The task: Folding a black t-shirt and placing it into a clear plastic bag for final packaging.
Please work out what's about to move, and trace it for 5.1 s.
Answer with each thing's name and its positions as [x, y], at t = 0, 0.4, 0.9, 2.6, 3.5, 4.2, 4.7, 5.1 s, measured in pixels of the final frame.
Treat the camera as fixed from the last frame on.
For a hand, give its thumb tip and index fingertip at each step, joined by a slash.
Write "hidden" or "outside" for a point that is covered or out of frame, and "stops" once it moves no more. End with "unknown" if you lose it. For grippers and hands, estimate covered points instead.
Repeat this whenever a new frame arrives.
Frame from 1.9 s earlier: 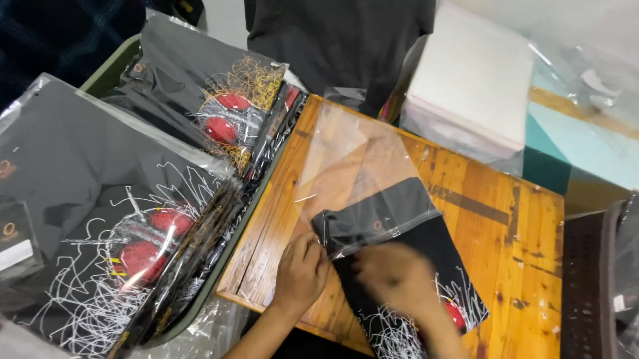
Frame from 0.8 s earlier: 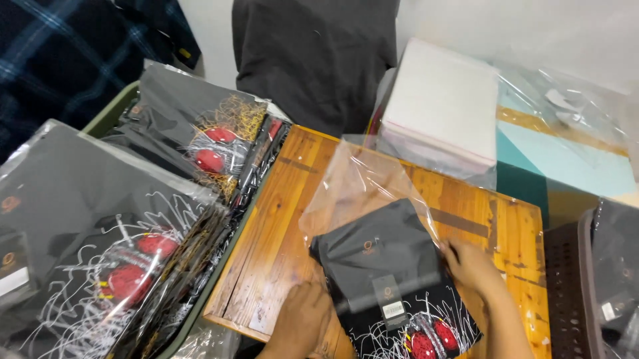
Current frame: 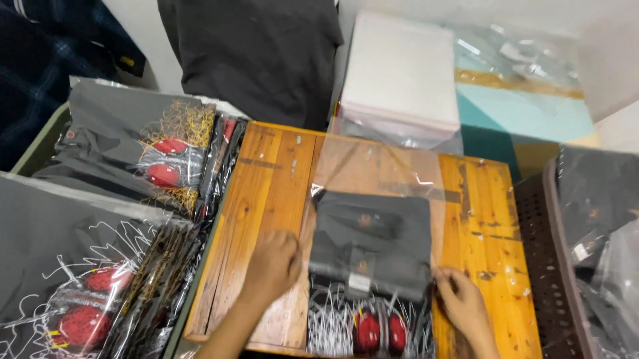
folded black t-shirt with red and white print: [370, 274] [376, 284] [377, 295] [381, 259] [373, 256] [377, 260] [383, 258] [386, 255]
clear plastic bag: [374, 219] [382, 233] [383, 248] [380, 250] [372, 246] [375, 250] [386, 248] [386, 245]
left hand: [296, 253]/[296, 257] [300, 274]/[299, 260] [301, 288]/[303, 273] [353, 326]/[350, 323] [342, 347]/[346, 315] [322, 241]/[294, 212] [331, 217]/[314, 186] outside/[333, 356]
right hand: [437, 271]/[433, 286] [445, 286]/[439, 310] [447, 312]/[447, 335] [377, 349]/[381, 339] [330, 297]/[315, 258] [379, 337]/[374, 286] [358, 319]/[380, 272] [385, 337]/[378, 295]

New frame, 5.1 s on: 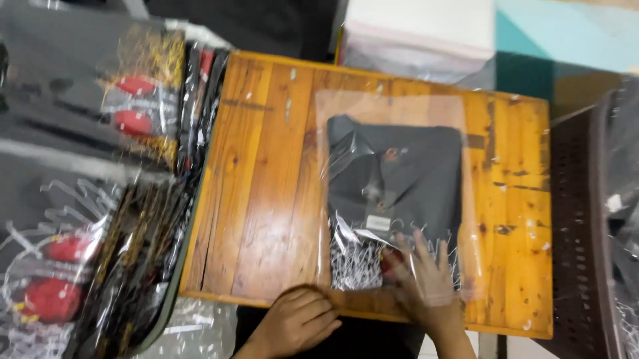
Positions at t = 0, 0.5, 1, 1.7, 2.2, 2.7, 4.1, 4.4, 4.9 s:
folded black t-shirt with red and white print: [394, 207] [381, 194] [378, 195] [378, 182] [378, 177] [380, 170] [383, 191] stops
clear plastic bag: [396, 197] [384, 186] [380, 189] [380, 182] [380, 182] [382, 178] [381, 200] stops
left hand: [344, 320]/[335, 315] [363, 306]/[355, 278] [361, 305]/[338, 296] [357, 303]/[355, 267] [361, 303]/[356, 255] [357, 301]/[358, 260] [362, 205]/[362, 162] [361, 210]/[359, 161] [398, 154]/[382, 114]
right hand: [390, 288]/[385, 249] [360, 274]/[361, 236] [367, 277]/[352, 242] [358, 267]/[356, 231] [341, 240]/[339, 207] [349, 241]/[342, 206] [406, 195]/[426, 163] [423, 199]/[431, 167] [400, 143]/[407, 118]

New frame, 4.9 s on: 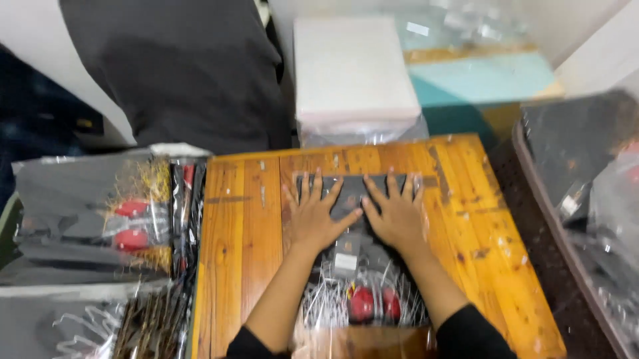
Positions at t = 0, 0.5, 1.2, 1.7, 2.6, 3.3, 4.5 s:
folded black t-shirt with red and white print: [361, 251] [359, 248] [363, 256] [365, 258] [346, 220] [355, 227] [358, 225]
clear plastic bag: [361, 257] [359, 257] [362, 264] [365, 263] [349, 222] [357, 233] [362, 236]
left hand: [362, 214]/[342, 182] [351, 277]/[341, 232] [340, 291]/[316, 246] [303, 286]/[300, 292] [409, 267]/[403, 196] [331, 232]/[314, 194] outside/[306, 323]
right hand: [364, 202]/[366, 179] [369, 275]/[371, 238] [389, 292]/[405, 256] [378, 327]/[387, 284] [386, 277]/[403, 260] [402, 253]/[404, 225] [311, 357]/[304, 341]

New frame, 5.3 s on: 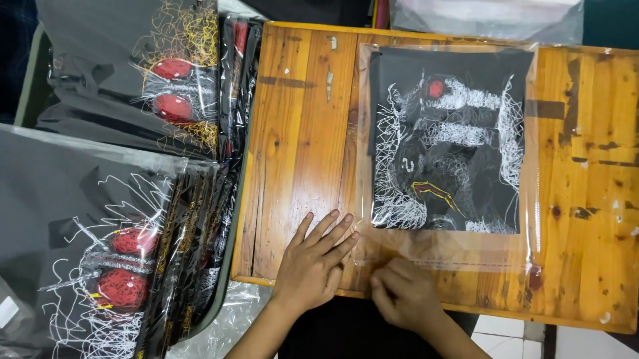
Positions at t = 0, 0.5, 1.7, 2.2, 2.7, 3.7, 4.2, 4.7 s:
left hand: [337, 263]/[361, 233] [337, 263]/[360, 233] [345, 251]/[356, 240] [336, 240]/[350, 235] [363, 244]/[360, 235] [352, 237]/[354, 238] [346, 235]/[351, 235] [347, 231]/[347, 233]
right hand: [373, 276]/[376, 282] [360, 261]/[360, 259] [571, 269]/[565, 261] [534, 240]/[531, 237] [539, 243]/[540, 237] [522, 247]/[522, 237] [528, 234]/[523, 234] [525, 233]/[523, 237]

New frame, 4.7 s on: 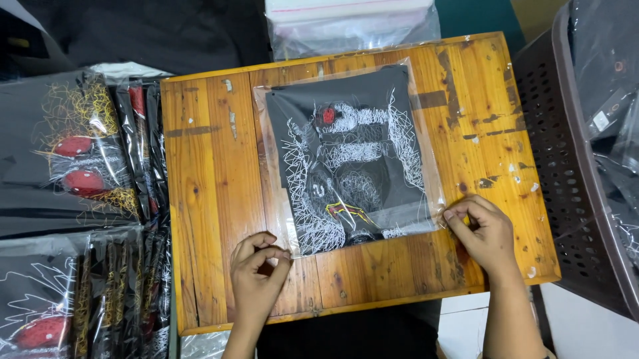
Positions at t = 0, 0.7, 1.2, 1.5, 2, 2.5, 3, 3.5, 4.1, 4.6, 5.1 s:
folded black t-shirt with red and white print: [348, 160] [348, 160] [348, 156] [367, 154] [362, 156] [360, 155] [364, 161] [363, 163] [360, 166] [346, 201] [339, 203]
clear plastic bag: [348, 160] [349, 157] [350, 156] [369, 154] [363, 157] [360, 155] [363, 161] [362, 162] [362, 165] [347, 200] [339, 205]
left hand: [286, 255]/[286, 257] [287, 253]/[285, 257] [338, 271]/[332, 233] [342, 252]/[322, 209] [341, 265]/[334, 224] [331, 263]/[316, 224] [343, 279]/[341, 242] [340, 278]/[331, 238] [303, 243]/[298, 258] [282, 224]/[276, 214] [254, 172]/[232, 171]
right hand: [447, 214]/[447, 218] [443, 215]/[455, 217] [363, 261]/[363, 232] [384, 248]/[376, 212] [435, 220]/[439, 186] [443, 213]/[447, 180] [458, 213]/[446, 191] [472, 206]/[478, 183] [374, 253]/[382, 218] [412, 238]/[402, 206] [435, 185]/[450, 155]

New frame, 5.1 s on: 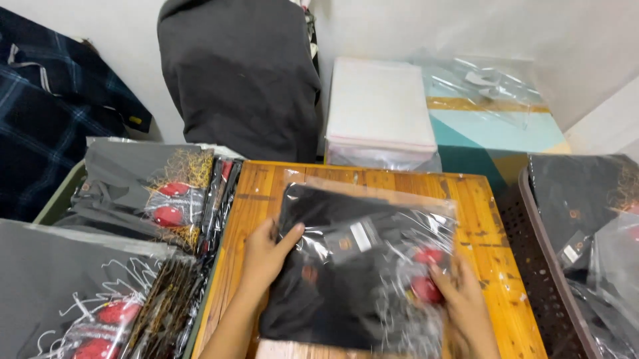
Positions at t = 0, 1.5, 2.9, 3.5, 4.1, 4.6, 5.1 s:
folded black t-shirt with red and white print: [357, 271] [350, 264] [349, 261] [353, 268] [308, 297] [179, 186] [160, 172]
clear plastic bag: [357, 271] [350, 264] [349, 261] [354, 270] [308, 297] [179, 186] [160, 172]
left hand: [301, 230]/[282, 228] [333, 251]/[319, 219] [306, 213]/[298, 188] [294, 245]/[287, 249] [227, 286]/[224, 277] [92, 156]/[92, 142] [82, 154]/[77, 149]
right hand: [435, 269]/[447, 250] [363, 264]/[375, 232] [405, 233]/[409, 216] [414, 276]/[427, 265] [397, 287]/[402, 257] [265, 212]/[266, 183] [196, 183]/[194, 163]

